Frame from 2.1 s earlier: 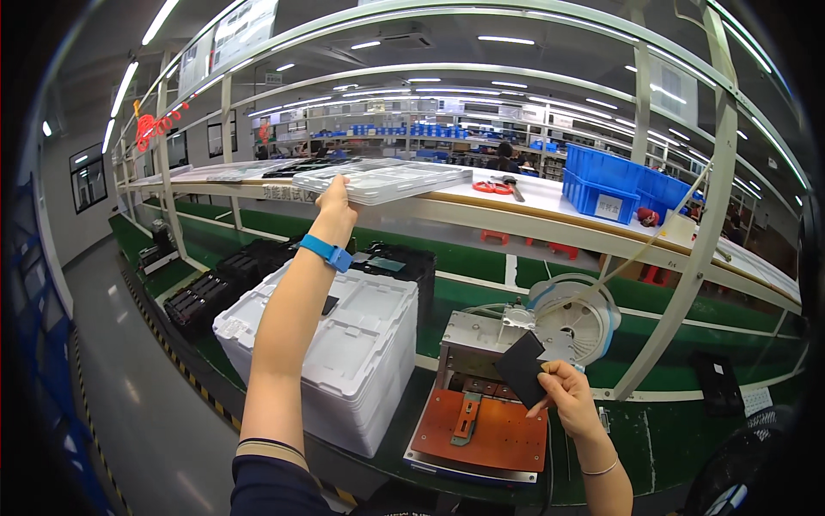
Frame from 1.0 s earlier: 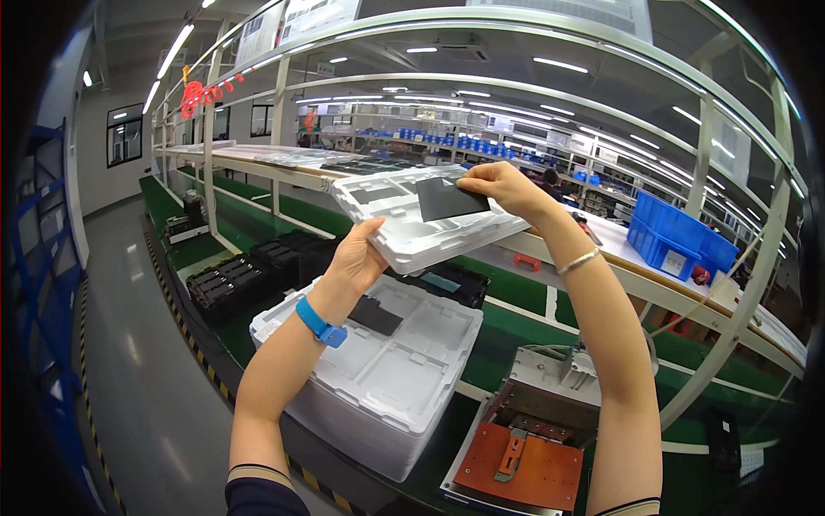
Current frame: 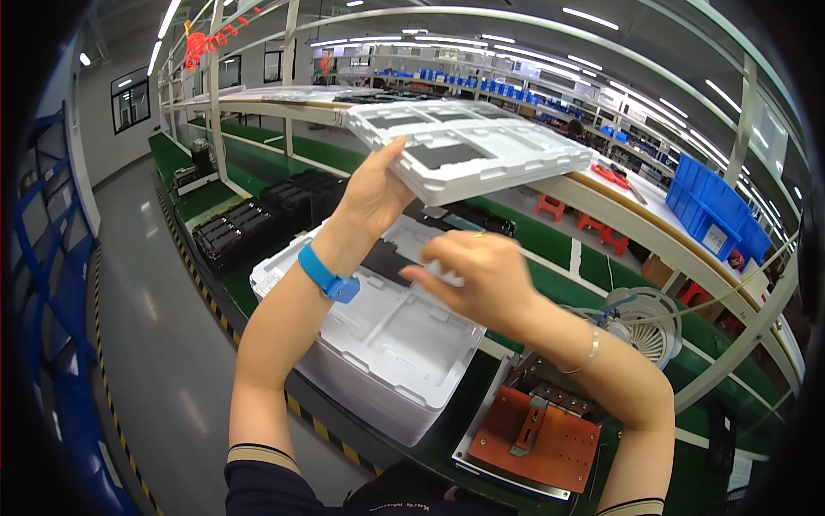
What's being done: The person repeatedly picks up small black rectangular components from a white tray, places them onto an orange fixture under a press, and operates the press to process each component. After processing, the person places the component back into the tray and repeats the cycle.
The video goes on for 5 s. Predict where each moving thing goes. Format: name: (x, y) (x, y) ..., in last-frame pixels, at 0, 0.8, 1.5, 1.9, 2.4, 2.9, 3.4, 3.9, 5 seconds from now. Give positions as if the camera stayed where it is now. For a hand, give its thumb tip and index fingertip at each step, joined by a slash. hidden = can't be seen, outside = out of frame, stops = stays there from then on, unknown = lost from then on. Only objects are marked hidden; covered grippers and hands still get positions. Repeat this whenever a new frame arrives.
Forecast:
small stack of white plastic trays: (464, 148) (469, 146) (456, 154) (457, 156) (458, 154) (457, 153) (453, 154) (447, 157) (481, 135)
flat black L-shaped component: (387, 263) (407, 267) (507, 143) (497, 144) (495, 141) (499, 141) (500, 143) (491, 145) hidden
flat black L-shaped component: (387, 261) (409, 264) (508, 139) (500, 140) (499, 137) (560, 138) (545, 143) hidden hidden
left hand: (398, 136)/(418, 132) (403, 132)/(418, 127) (395, 142)/(409, 136) (395, 142)/(409, 137) (396, 142)/(409, 138) (396, 143)/(411, 138) (395, 142)/(410, 138) (394, 143)/(408, 139) (493, 128)/(495, 132)
right hand: (413, 269)/(434, 257) (425, 296)/(424, 258) (540, 158)/(508, 125) (528, 157)/(496, 124) (523, 154)/(496, 122) (582, 152)/(559, 118) (559, 141)/(548, 119) (493, 130)/(481, 129) (533, 176)/(545, 148)

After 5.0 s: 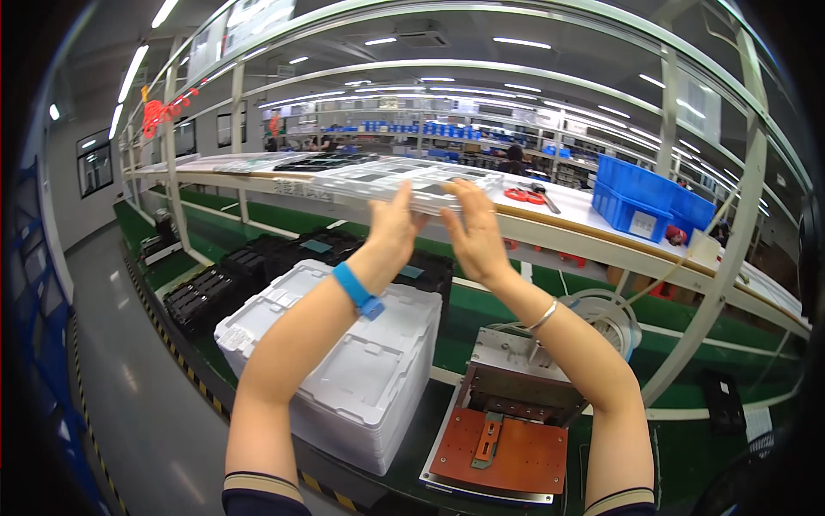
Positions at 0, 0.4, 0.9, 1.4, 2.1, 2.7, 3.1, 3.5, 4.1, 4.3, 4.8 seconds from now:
single white plastic tray: (338, 335) (338, 335) (330, 338) (330, 319) (384, 147) (427, 163) (417, 168) stops
flat black L-shaped component: hidden hidden hidden hidden (393, 317) (393, 317) (393, 317) (393, 317) (393, 317) (387, 315) (492, 396)
flat black L-shaped component: hidden hidden hidden hidden (315, 290) (315, 290) (315, 290) (315, 290) (315, 290) (310, 290) (359, 320)
left hand: (403, 178)/(408, 180) (273, 214)/(278, 203) (238, 307)/(229, 317) (233, 279)/(239, 277) (306, 145)/(311, 144) (390, 174)/(392, 155) (442, 185)/(451, 169) (423, 192)/(430, 166) (318, 280)/(313, 278) (333, 275)/(320, 278) (391, 293)/(363, 303)
right hand: (438, 214)/(448, 186) (455, 191)/(473, 180) (417, 334)/(420, 273) (401, 429)/(415, 367) (457, 478)/(432, 429) (486, 255)/(487, 228) (462, 205)/(481, 167) (459, 207)/(472, 169) (399, 328)/(421, 314) (391, 334)/(418, 317) (507, 421)/(520, 390)

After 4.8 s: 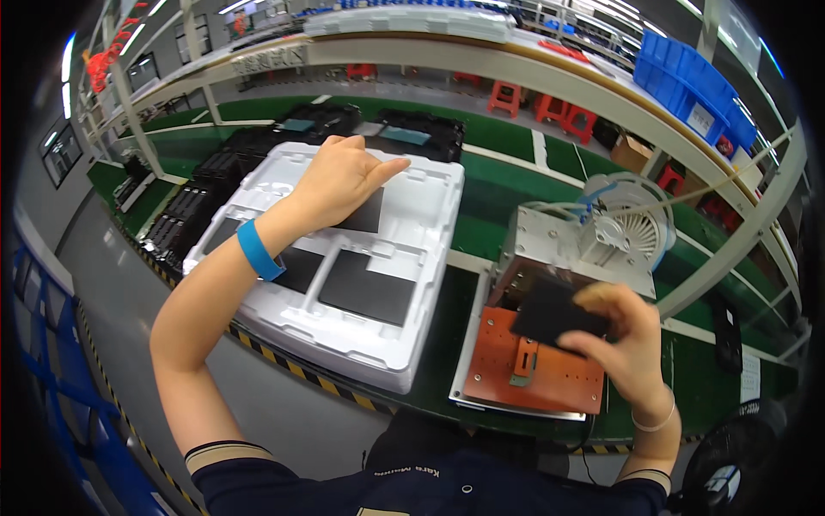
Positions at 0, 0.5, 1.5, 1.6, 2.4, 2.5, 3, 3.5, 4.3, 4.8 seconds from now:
flat black L-shaped component: (557, 313) (553, 370) (544, 376) (545, 376) (547, 353) (547, 354) (547, 371) (546, 376) (545, 369) (554, 352)
left hand: (399, 166)/(362, 184) (451, 421)/(431, 385) (522, 426)/(533, 389) (521, 426)/(532, 389) (533, 419)/(537, 370) (532, 420)/(537, 372) (533, 428)/(540, 378) (529, 426)/(539, 379) (531, 420)/(540, 376) (535, 408)/(546, 361)
right hand: (562, 338)/(577, 297) (553, 372)/(559, 358) (554, 375)/(559, 351) (555, 382)/(561, 357) (554, 375)/(562, 352) (554, 377)/(562, 354) (554, 379)/(563, 359) (555, 381)/(563, 361) (556, 378)/(565, 361) (559, 371)/(566, 349)

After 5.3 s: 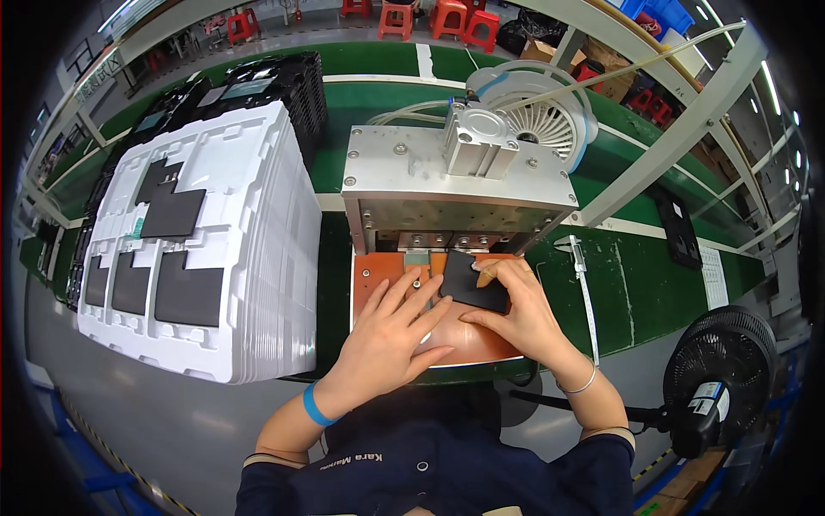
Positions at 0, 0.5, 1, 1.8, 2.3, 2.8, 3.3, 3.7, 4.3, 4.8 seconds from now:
flat black L-shaped component: (474, 283) (473, 300) (393, 398) (131, 180) (125, 198) (120, 191) stops
flat black L-shaped component: (173, 214) (173, 214) (173, 214) (184, 199) (332, 244) (471, 302) (450, 313) (449, 315) (453, 308) (453, 290)
left hand: (445, 351)/(447, 301) (444, 344)/(444, 299) (355, 414)/(344, 374) (150, 182)/(127, 148) (135, 183)/(103, 159) (314, 462)/(332, 462) (452, 385)/(446, 326) (448, 390)/(446, 332) (444, 384)/(441, 320) (447, 367)/(442, 308)
right hand: (468, 317)/(485, 283) (482, 324)/(490, 290) (432, 383)/(440, 296) (194, 227)/(197, 187) (365, 297)/(376, 235) (485, 331)/(487, 294) (462, 305)/(448, 283) (460, 304)/(444, 284) (471, 338)/(474, 305) (468, 319)/(471, 291)

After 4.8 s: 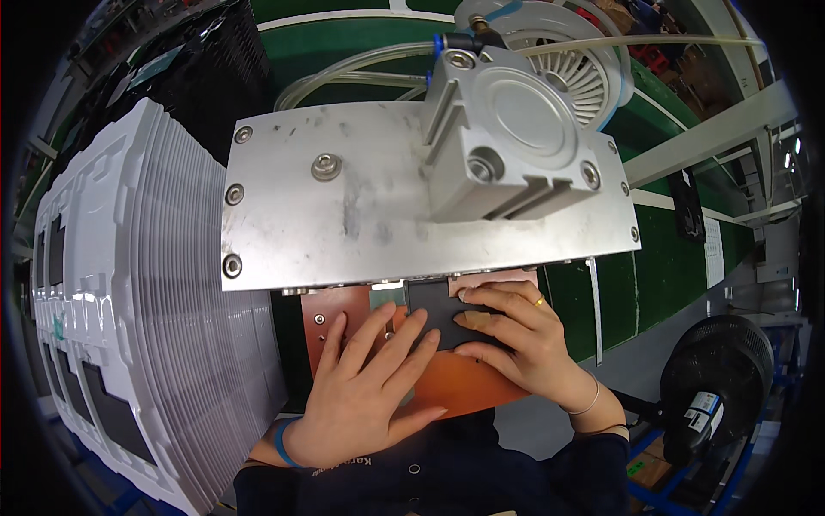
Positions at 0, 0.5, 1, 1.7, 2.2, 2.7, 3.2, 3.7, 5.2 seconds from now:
flat black L-shaped component: (441, 316) (447, 329) (446, 331) (463, 320) (501, 343) (441, 427) outside (113, 208) (92, 234)
flat black L-shaped component: (75, 387) (75, 387) (75, 387) (75, 387) (75, 387) (75, 387) (75, 387) (75, 387) (302, 423)
flat black L-shaped component: (55, 250) (55, 250) (55, 250) (55, 250) (55, 250) (55, 250) (55, 250) hidden (97, 296)
left hand: (437, 411)/(428, 341) (435, 409)/(428, 345) (432, 408)/(427, 347) (434, 399)/(437, 343) (422, 405)/(425, 382) (422, 429)/(406, 431) outside (83, 208)/(83, 230) (81, 242)/(84, 252)
right hand: (462, 352)/(465, 321) (462, 355)/(466, 324) (457, 359)/(465, 323) (475, 344)/(474, 306) (514, 349)/(536, 325) (522, 298)/(524, 274) (533, 297)/(540, 273) (284, 377)/(240, 355) (342, 454)/(341, 412)

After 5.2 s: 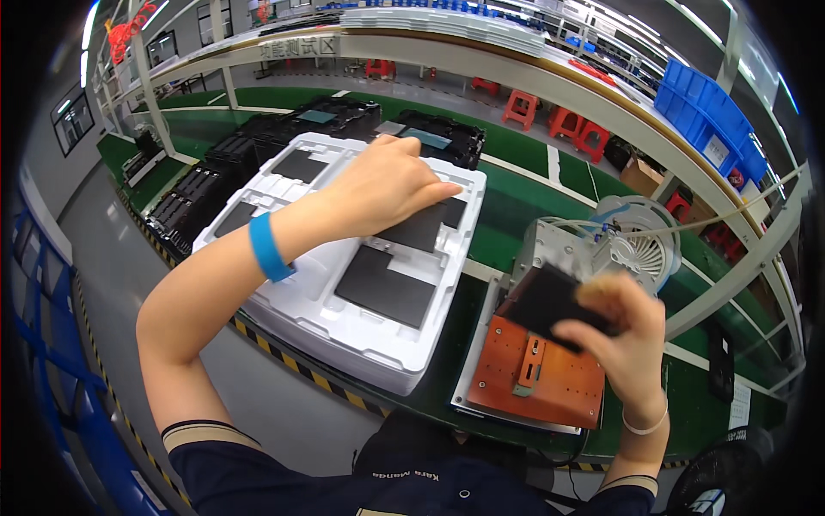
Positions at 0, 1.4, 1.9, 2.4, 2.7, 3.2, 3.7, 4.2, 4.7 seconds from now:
flat black L-shaped component: (552, 307) (525, 398) (538, 374) (534, 385) (534, 392) (534, 401) (534, 404) (537, 376) (560, 376)
left hand: (442, 198)/(411, 201) (517, 436)/(534, 394) (531, 422)/(539, 371) (528, 421)/(535, 377) (527, 421)/(535, 378) (526, 424)/(535, 380) (527, 424)/(535, 380) (523, 413)/(539, 372) (527, 409)/(546, 375)
right hand: (556, 329)/(576, 294) (549, 381)/(555, 357) (553, 386)/(563, 365) (552, 389)/(561, 367) (553, 389)/(562, 369) (552, 391)/(561, 371) (552, 392)/(562, 372) (553, 386)/(562, 366) (564, 390)/(578, 362)

